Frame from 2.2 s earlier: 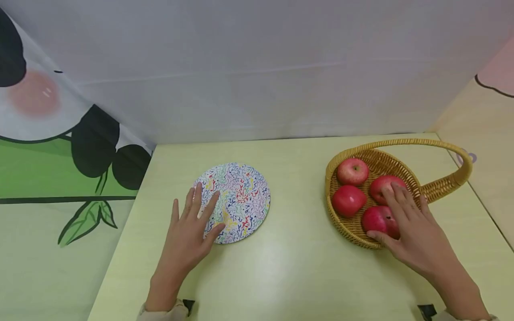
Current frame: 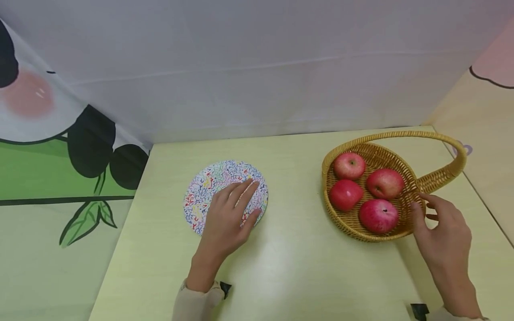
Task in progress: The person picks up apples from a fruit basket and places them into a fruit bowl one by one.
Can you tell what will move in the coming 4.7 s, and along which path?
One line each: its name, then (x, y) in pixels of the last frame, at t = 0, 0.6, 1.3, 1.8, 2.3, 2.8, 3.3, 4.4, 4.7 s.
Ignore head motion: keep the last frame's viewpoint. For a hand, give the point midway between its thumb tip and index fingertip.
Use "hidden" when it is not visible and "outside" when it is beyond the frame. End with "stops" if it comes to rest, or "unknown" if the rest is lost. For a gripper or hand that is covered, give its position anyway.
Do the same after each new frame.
left hand: (252, 196) (273, 197) (298, 198) (310, 200) (320, 201) (329, 196) (343, 200) (351, 199) (351, 197)

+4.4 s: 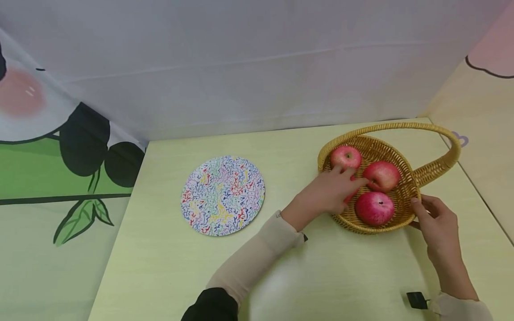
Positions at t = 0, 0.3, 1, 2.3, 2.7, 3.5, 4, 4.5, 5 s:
red apple: (345, 190) (345, 190) (346, 189) (346, 189) (349, 188) (351, 190) (339, 191) (323, 189) (306, 182)
left hand: (347, 193) (348, 191) (346, 192) (349, 192) (352, 191) (352, 197) (338, 197) (321, 194) (303, 185)

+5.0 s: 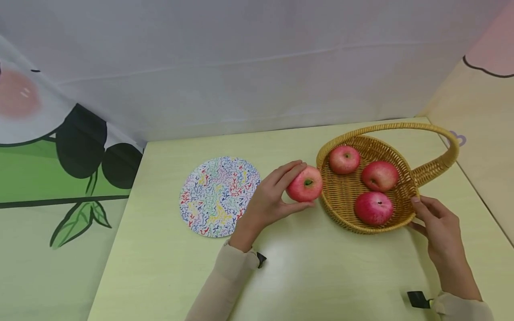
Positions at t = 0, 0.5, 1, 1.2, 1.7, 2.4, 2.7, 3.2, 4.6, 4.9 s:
red apple: (304, 184) (282, 172) (262, 167) (255, 166) (233, 164) (211, 166) (205, 168) (198, 171) (193, 177) (193, 178)
left hand: (302, 186) (281, 171) (260, 165) (252, 164) (228, 161) (204, 163) (200, 164) (191, 166) (185, 172) (186, 173)

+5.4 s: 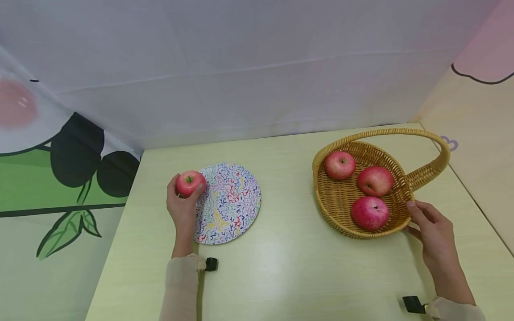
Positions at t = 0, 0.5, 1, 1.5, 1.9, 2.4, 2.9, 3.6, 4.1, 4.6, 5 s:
left hand: (184, 179) (183, 179) (182, 181) (181, 181) (180, 180) (179, 175) (187, 173) (211, 167) (235, 170) (251, 172) (267, 173)

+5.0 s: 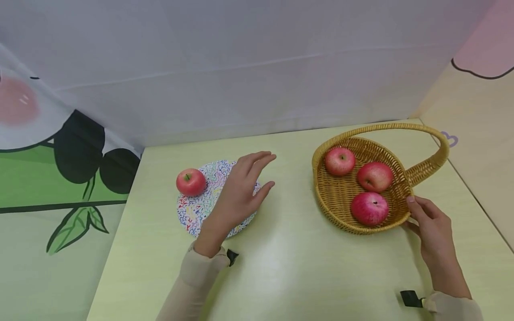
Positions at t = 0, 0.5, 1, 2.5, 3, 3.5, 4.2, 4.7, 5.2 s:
left hand: (267, 170) (290, 176) (307, 183) (336, 170) (336, 163) (335, 161) (336, 159) (340, 160) (340, 163)

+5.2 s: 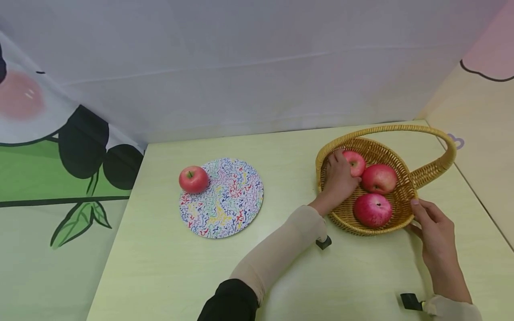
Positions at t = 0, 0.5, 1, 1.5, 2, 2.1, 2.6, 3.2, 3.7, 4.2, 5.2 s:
pinkish-red apple: (352, 164) (352, 165) (354, 166) (358, 169) (360, 173) (360, 173) (362, 181) (359, 191) (348, 199) (328, 193) (273, 168)
left hand: (344, 164) (343, 165) (344, 166) (350, 169) (354, 170) (355, 171) (358, 179) (353, 189) (340, 197) (320, 192) (265, 168)

